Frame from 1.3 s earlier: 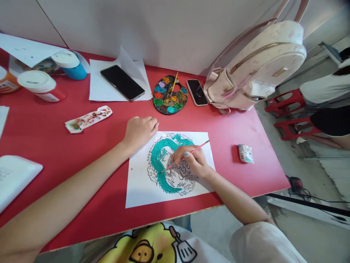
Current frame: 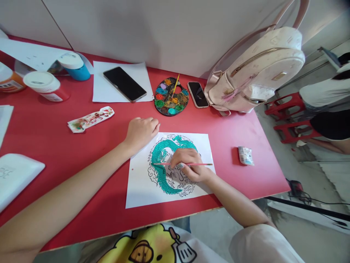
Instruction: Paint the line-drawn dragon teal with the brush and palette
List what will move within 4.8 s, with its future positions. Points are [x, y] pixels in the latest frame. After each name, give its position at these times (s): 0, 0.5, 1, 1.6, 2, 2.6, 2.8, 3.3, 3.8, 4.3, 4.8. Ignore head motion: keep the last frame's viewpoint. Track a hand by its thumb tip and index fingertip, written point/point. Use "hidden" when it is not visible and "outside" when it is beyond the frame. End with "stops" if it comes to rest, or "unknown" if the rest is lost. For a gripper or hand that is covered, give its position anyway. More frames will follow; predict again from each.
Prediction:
pink paintbrush: [183, 164] [182, 166] [183, 163] [183, 163] [184, 164] [184, 163] [184, 164] [184, 162] [186, 163] [188, 162] [187, 158]
right hand: [181, 164]/[171, 172] [180, 166]/[171, 174] [180, 162]/[169, 170] [180, 162]/[173, 171] [180, 162]/[173, 172] [181, 162]/[173, 171] [181, 163]/[173, 173] [182, 161]/[174, 170] [182, 162]/[175, 171] [185, 159]/[178, 172] [184, 156]/[177, 168]

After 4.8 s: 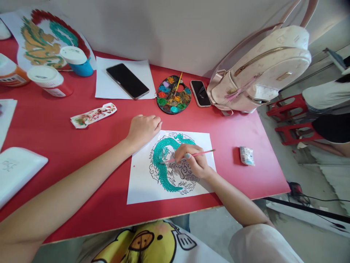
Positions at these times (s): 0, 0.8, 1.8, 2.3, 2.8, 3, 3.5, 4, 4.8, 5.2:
right hand: [186, 154]/[178, 166] [182, 157]/[171, 166] [181, 155]/[171, 162] [182, 155]/[172, 161] [183, 155]/[173, 164] [182, 156]/[171, 164] [183, 155]/[172, 165] [183, 154]/[174, 164] stops

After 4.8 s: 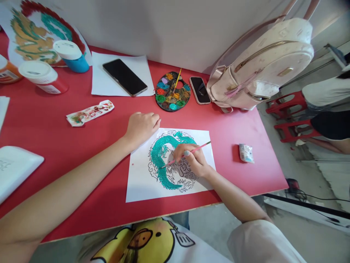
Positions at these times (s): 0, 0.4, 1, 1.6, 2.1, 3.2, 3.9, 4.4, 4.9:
pink paintbrush: [185, 156] [184, 154] [186, 160] [188, 162] [211, 144] [238, 177] [234, 178] [213, 179] [200, 185]
sheet with teal dragon drawing: [171, 163] [171, 163] [171, 163] [171, 163] [175, 166] [166, 184] [123, 165] [137, 159] [142, 151]
left hand: [158, 119]/[155, 126] [158, 119]/[155, 126] [158, 119]/[155, 126] [157, 120]/[155, 126] [160, 124]/[153, 129] [129, 181]/[120, 163] [112, 204]/[109, 169] [143, 199]/[135, 168] [146, 178]/[150, 169]
right hand: [184, 151]/[176, 163] [184, 151]/[176, 164] [185, 159]/[176, 170] [184, 159]/[179, 174] [217, 134]/[200, 150] [246, 176]/[226, 170] [236, 173]/[222, 172] [212, 174]/[196, 174] [190, 176]/[181, 182]

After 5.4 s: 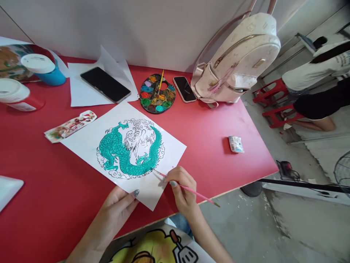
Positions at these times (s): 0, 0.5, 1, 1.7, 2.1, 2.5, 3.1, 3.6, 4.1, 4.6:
right hand: [173, 181]/[162, 186] [172, 179]/[163, 184] [175, 178]/[164, 184] [176, 177]/[166, 185] [176, 177]/[166, 185] [177, 177]/[166, 185] [179, 174]/[167, 182] stops

